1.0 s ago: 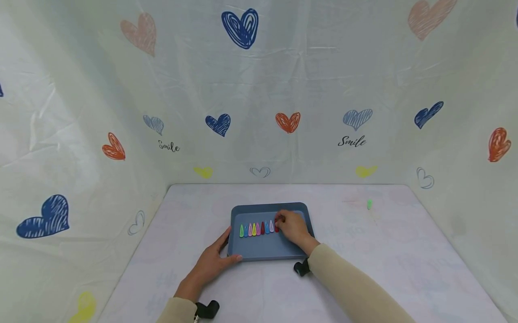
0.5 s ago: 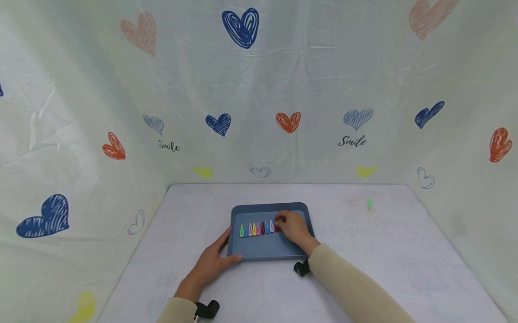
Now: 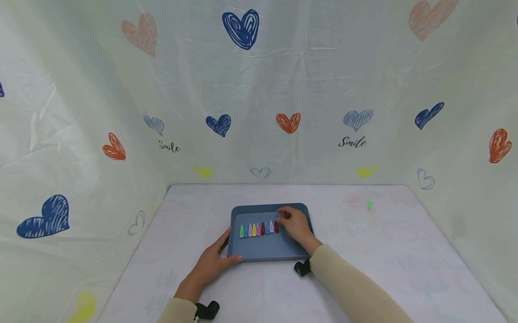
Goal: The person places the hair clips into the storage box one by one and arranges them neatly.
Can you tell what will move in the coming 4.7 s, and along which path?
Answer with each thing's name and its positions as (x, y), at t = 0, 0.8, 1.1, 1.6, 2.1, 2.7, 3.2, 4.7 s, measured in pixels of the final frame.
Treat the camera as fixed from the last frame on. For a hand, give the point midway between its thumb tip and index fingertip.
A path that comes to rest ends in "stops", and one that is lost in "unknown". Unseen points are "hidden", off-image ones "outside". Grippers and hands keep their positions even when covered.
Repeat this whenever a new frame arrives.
right hand: (275, 217) (296, 200) (321, 195) (362, 187) (373, 188) (371, 197) (375, 202) (369, 205)

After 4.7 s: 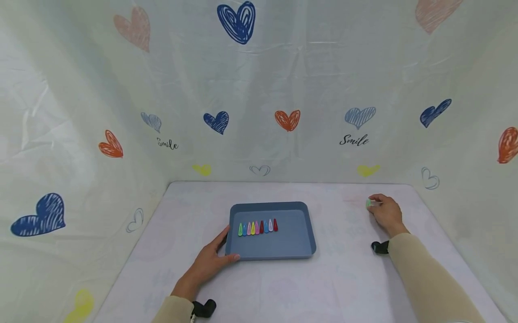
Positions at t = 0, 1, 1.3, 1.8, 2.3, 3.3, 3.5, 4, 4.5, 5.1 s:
light green hair clip: (368, 204) (355, 202) (348, 203) (323, 203) (298, 207) (280, 222) (280, 223) (280, 225) (279, 225) hidden
right hand: (371, 204) (356, 198) (349, 199) (323, 197) (298, 202) (279, 217) (279, 219) stops

